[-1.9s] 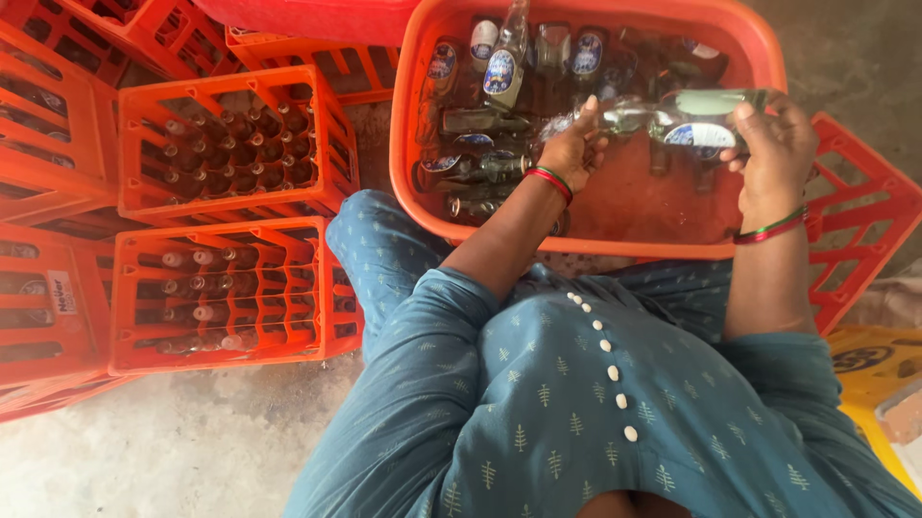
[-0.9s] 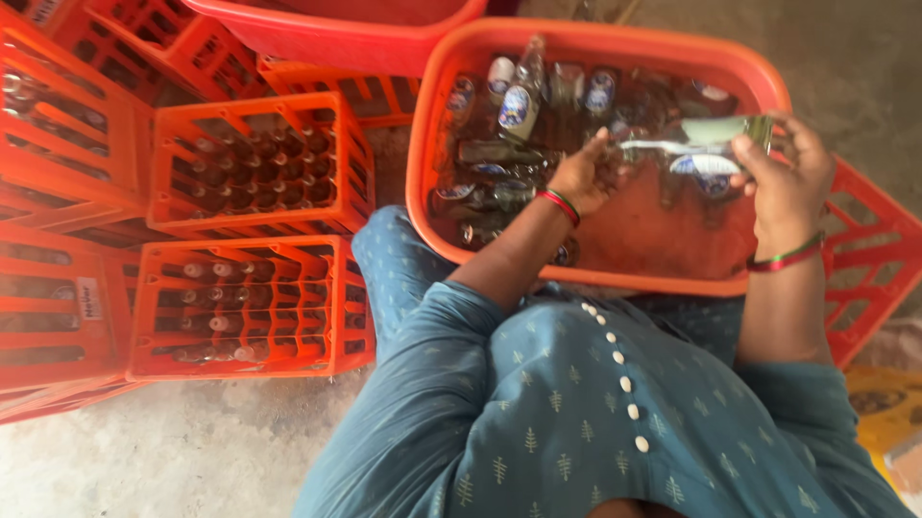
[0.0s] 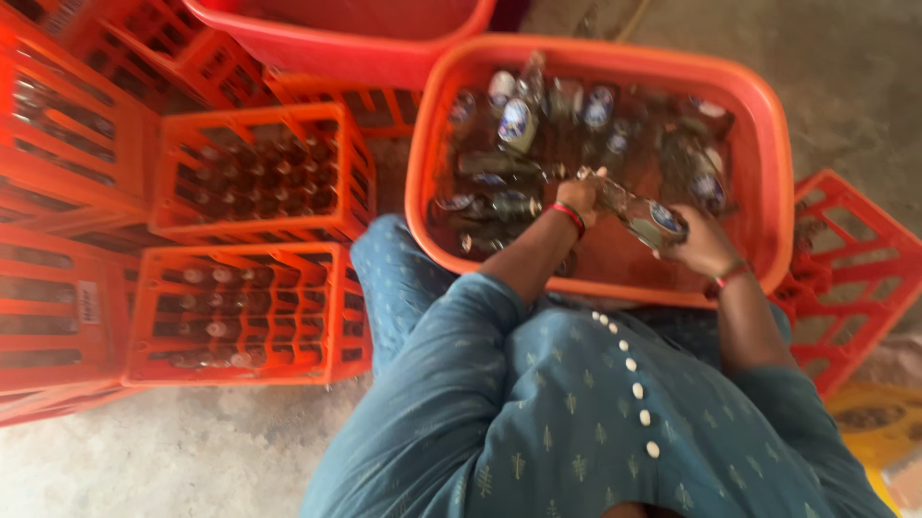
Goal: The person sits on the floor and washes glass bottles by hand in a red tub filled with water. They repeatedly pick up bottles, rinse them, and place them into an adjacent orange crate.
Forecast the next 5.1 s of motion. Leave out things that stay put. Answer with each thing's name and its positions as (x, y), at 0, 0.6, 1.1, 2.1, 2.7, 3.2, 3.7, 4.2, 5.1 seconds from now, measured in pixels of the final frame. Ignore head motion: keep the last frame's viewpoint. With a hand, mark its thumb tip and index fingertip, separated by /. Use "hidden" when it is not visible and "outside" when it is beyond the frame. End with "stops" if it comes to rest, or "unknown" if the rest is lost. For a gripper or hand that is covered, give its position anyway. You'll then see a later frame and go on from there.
clear glass bottle with blue and white label: (644, 216) (635, 233) (647, 221) (693, 175) (702, 170) (705, 183) (834, 260) (782, 382) (759, 379)
left hand: (604, 172)/(602, 175) (595, 197)/(591, 193) (590, 172)/(591, 185) (602, 156)/(611, 174) (609, 155)/(620, 173) (731, 146)/(722, 131) (782, 216)/(781, 185) (553, 208)/(548, 202) (536, 214)/(531, 204)
right hand: (653, 252)/(664, 209) (653, 268)/(661, 238) (667, 250)/(679, 209) (718, 204)/(761, 148) (736, 181)/(777, 141) (707, 210)/(729, 169) (818, 258)/(852, 252) (759, 373)/(791, 377) (749, 353)/(757, 362)

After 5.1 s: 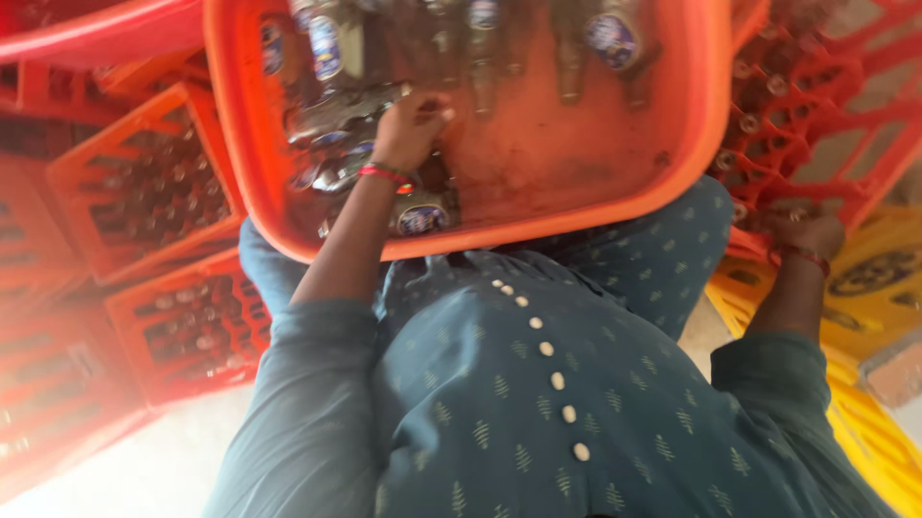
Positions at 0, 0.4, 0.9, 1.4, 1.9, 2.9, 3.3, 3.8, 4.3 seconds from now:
clear glass bottle with blue and white label: (611, 35) (611, 35) (603, 18) (582, 44) (508, 105) (574, 99) (525, 96) (555, 95) (568, 82)
left hand: (449, 117)/(443, 104) (458, 128)/(451, 116) (480, 126)/(476, 111) (485, 99)/(481, 83) (483, 54)/(481, 58) (500, 37)/(495, 16) (500, 20)/(485, 13) (511, 5)/(515, 2) outside
right hand: (770, 196)/(785, 200) (731, 249)/(761, 241) (628, 59)/(647, 3) (620, 92)/(650, 30) (584, 121)/(562, 45) (634, 40)/(598, 44) (640, 35)/(597, 51) (626, 63)/(589, 54) (657, 40)/(599, 52)

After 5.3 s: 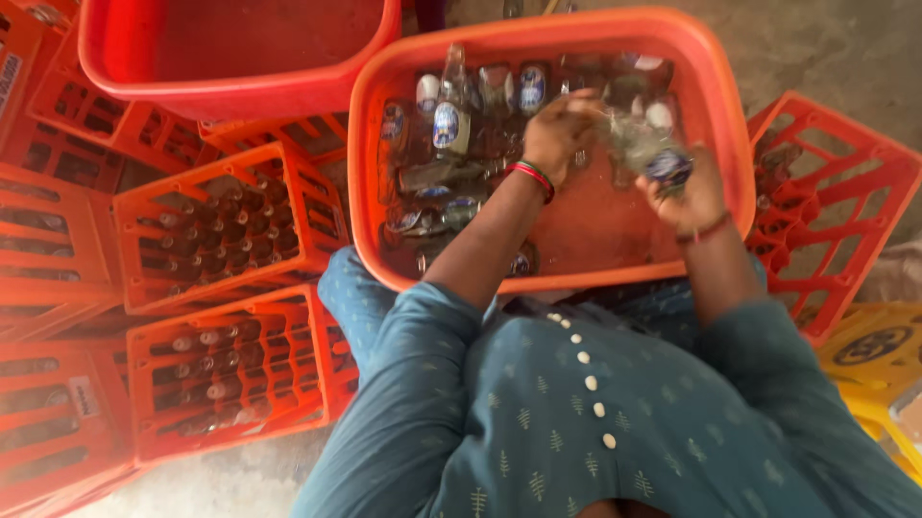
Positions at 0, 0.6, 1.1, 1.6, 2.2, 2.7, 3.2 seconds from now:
clear glass bottle with blue and white label: (645, 147) (614, 155) (620, 152) (634, 136) (636, 133) stops
left hand: (566, 101)/(575, 92) (563, 109)/(564, 93) (550, 105)/(556, 115) (537, 126)/(554, 133) stops
right hand: (691, 140)/(650, 144) (671, 142)/(637, 145) (678, 136)/(651, 139) (684, 109)/(675, 119) (690, 118)/(699, 99) (691, 115)/(707, 91) (689, 111)/(708, 88)

